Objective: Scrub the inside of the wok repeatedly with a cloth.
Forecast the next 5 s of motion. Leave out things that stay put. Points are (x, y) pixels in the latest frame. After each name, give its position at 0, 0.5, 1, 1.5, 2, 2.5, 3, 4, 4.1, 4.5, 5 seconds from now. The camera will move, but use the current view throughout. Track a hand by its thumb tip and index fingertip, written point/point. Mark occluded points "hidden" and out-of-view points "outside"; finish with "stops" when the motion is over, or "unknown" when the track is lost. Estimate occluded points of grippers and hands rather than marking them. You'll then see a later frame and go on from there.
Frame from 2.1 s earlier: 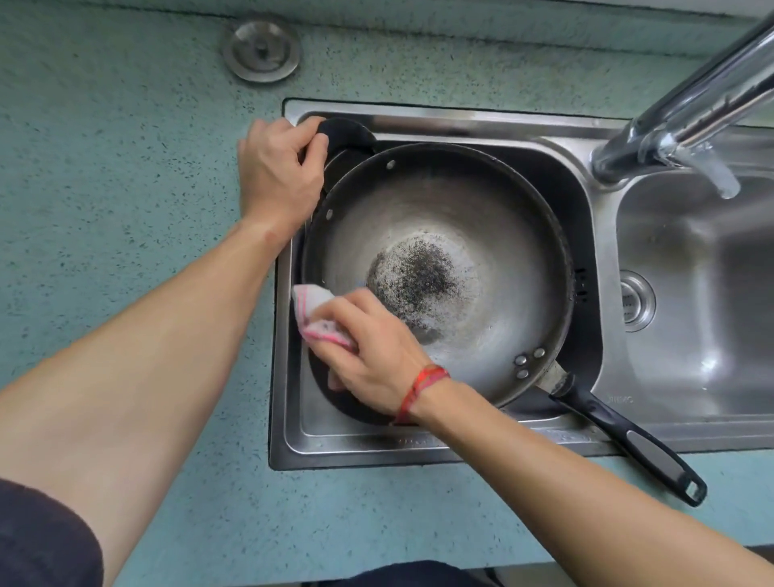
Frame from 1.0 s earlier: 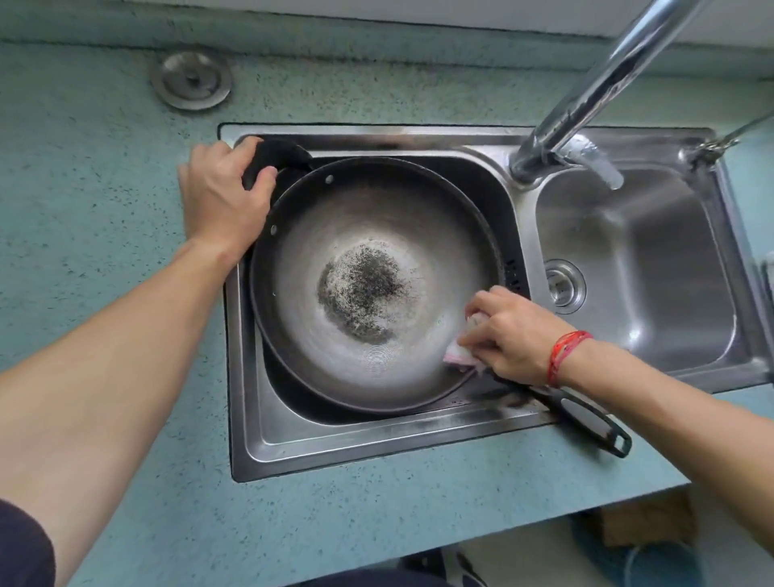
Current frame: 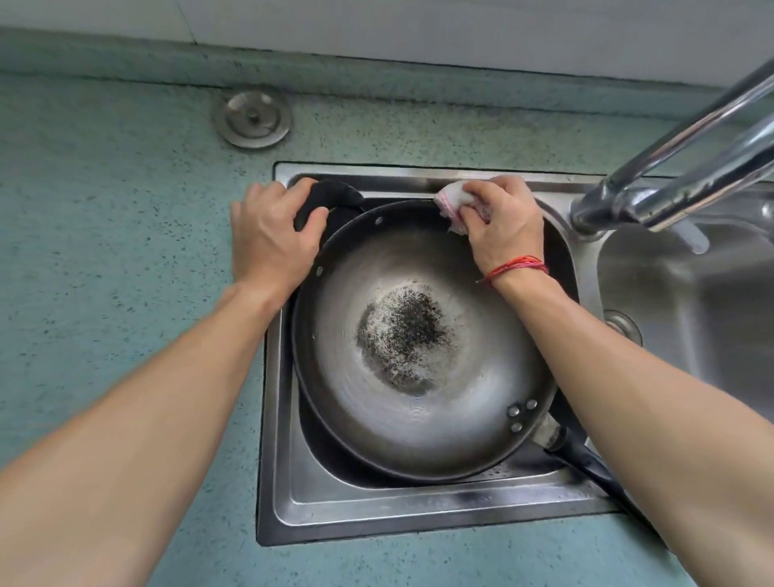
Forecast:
white cloth with pink stripes: (457, 203) (336, 228) (403, 201) (532, 273) (503, 414) (333, 398) (361, 248) (343, 361) (344, 318) (451, 335) (383, 320)
left hand: (319, 206)/(308, 185) (297, 191)/(312, 203) (314, 194)/(315, 209) (314, 198)/(309, 208) stops
right hand: (468, 211)/(468, 192) (337, 232)/(332, 230) (407, 207)/(410, 209) (549, 277)/(543, 280) (500, 401)/(506, 400) (343, 405)/(335, 392) (376, 252)/(375, 252) (364, 357)/(356, 360) (364, 319)/(356, 319) (462, 332)/(461, 327) (394, 317)/(396, 323)

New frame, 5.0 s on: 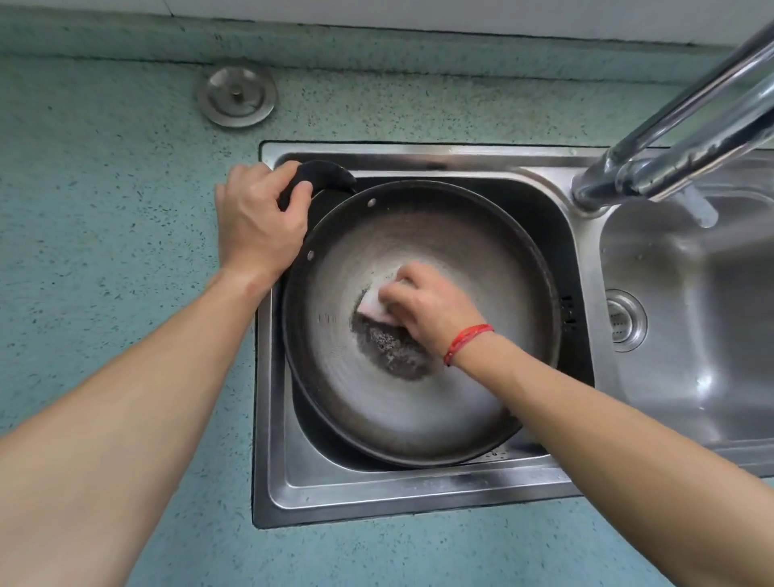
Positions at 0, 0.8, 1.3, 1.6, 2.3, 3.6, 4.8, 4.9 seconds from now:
dark metal wok with black handles: (421, 322) (416, 322) (429, 340) stops
white cloth with pink stripes: (377, 304) (416, 349) (474, 366) (492, 365) (658, 427) hidden hidden hidden
left hand: (301, 179)/(295, 191) (303, 184)/(285, 190) (365, 281)/(356, 248) (469, 373)/(447, 314) (579, 391)/(536, 294) unknown
right hand: (389, 301)/(392, 306) (427, 343)/(414, 336) (469, 346)/(473, 335) (487, 349)/(502, 342) unknown

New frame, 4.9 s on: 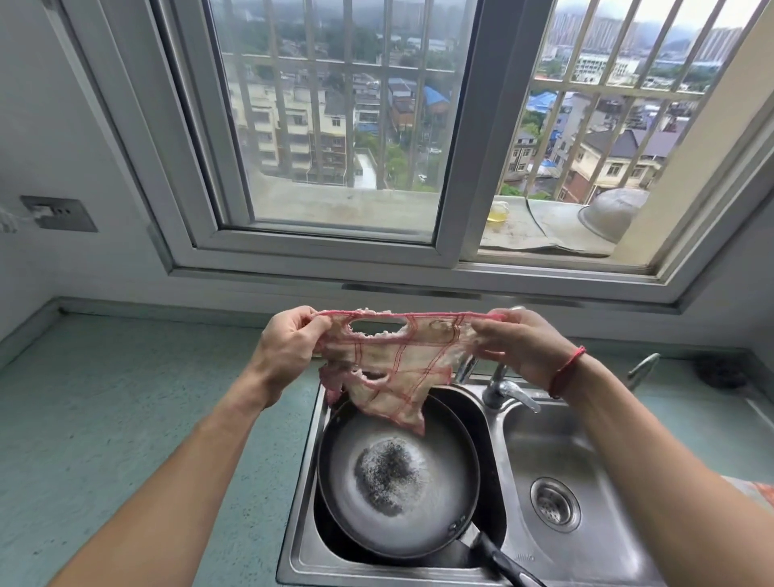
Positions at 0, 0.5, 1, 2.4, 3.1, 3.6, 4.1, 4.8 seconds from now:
white cloth with pink stripes: (394, 361) (397, 370) (402, 373) (378, 374) (363, 340) (338, 350) (345, 374) (334, 408)
left hand: (329, 314)/(336, 332) (334, 315)/(336, 314) (360, 340)/(360, 321) (390, 350)/(398, 344) (350, 295)/(369, 297) (309, 305)/(327, 309) (332, 343)/(318, 358) (322, 401)/(325, 408)
right hand: (463, 331)/(474, 330) (442, 352)/(442, 333) (443, 324)/(442, 321) (410, 375)/(417, 345) (400, 359)/(391, 364) (395, 361)/(377, 369) (368, 347)/(372, 358) (339, 398)/(345, 385)

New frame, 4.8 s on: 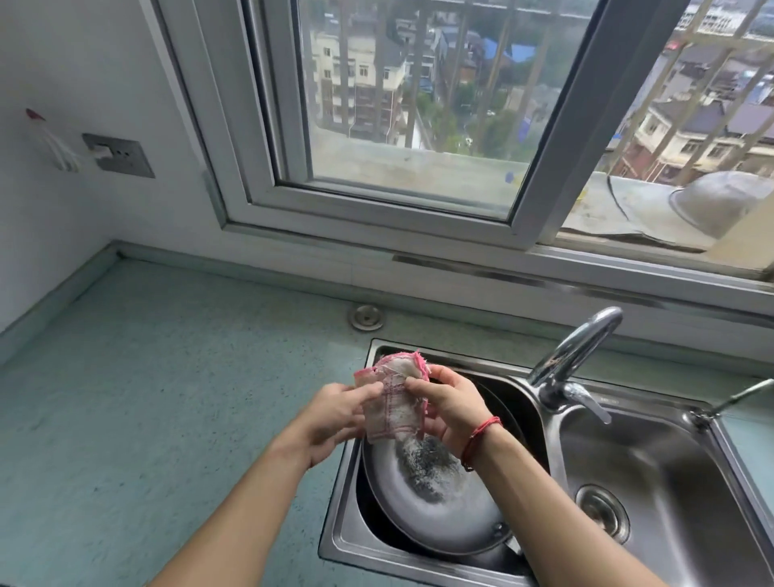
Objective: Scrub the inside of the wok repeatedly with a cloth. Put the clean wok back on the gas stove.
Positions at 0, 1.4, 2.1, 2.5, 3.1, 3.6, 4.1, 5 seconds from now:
dark metal wok with black handles: (443, 466) (443, 466) (443, 466) (437, 456) (432, 456) (446, 449) (405, 446) outside
white cloth with pink stripes: (392, 397) (334, 349) stops
left hand: (381, 388)/(382, 395) (310, 344)/(303, 338) (399, 386)/(394, 371) (411, 383)/(398, 357) (400, 371)/(388, 357) (408, 359)/(395, 351) (345, 351)/(327, 348) outside
right hand: (401, 388)/(406, 374) (366, 359)/(369, 347) (509, 457)/(505, 444) (552, 541)/(549, 532) (524, 571)/(541, 554) (543, 575)/(576, 586) (531, 568)/(543, 566) outside/(358, 577)

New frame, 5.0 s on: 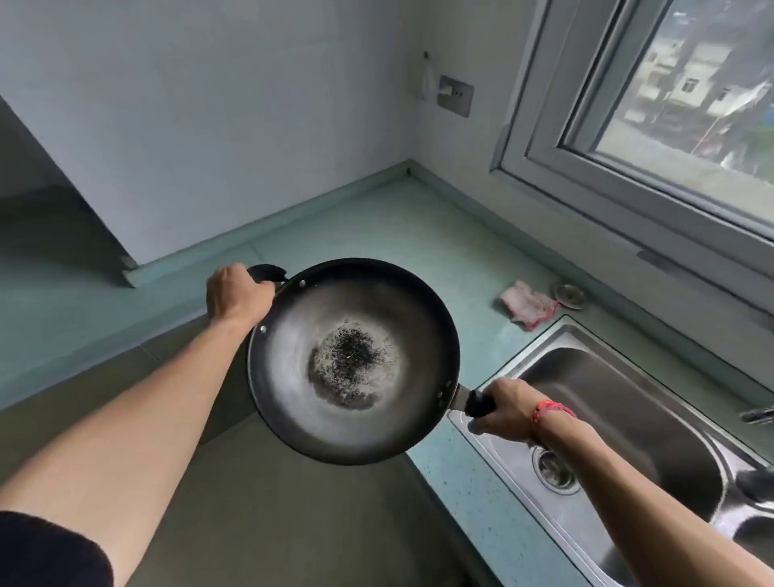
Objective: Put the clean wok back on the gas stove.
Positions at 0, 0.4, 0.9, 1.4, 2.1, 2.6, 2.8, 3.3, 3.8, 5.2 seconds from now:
dark metal wok with black handles: (353, 359) (197, 405) (48, 433) outside outside outside outside outside outside outside
left hand: (260, 285)/(253, 290) (75, 349)/(61, 368) outside outside outside outside outside outside outside outside
right hand: (471, 427)/(486, 422) (341, 427)/(356, 415) (206, 418)/(222, 402) (70, 365)/(92, 351) outside outside outside outside outside outside

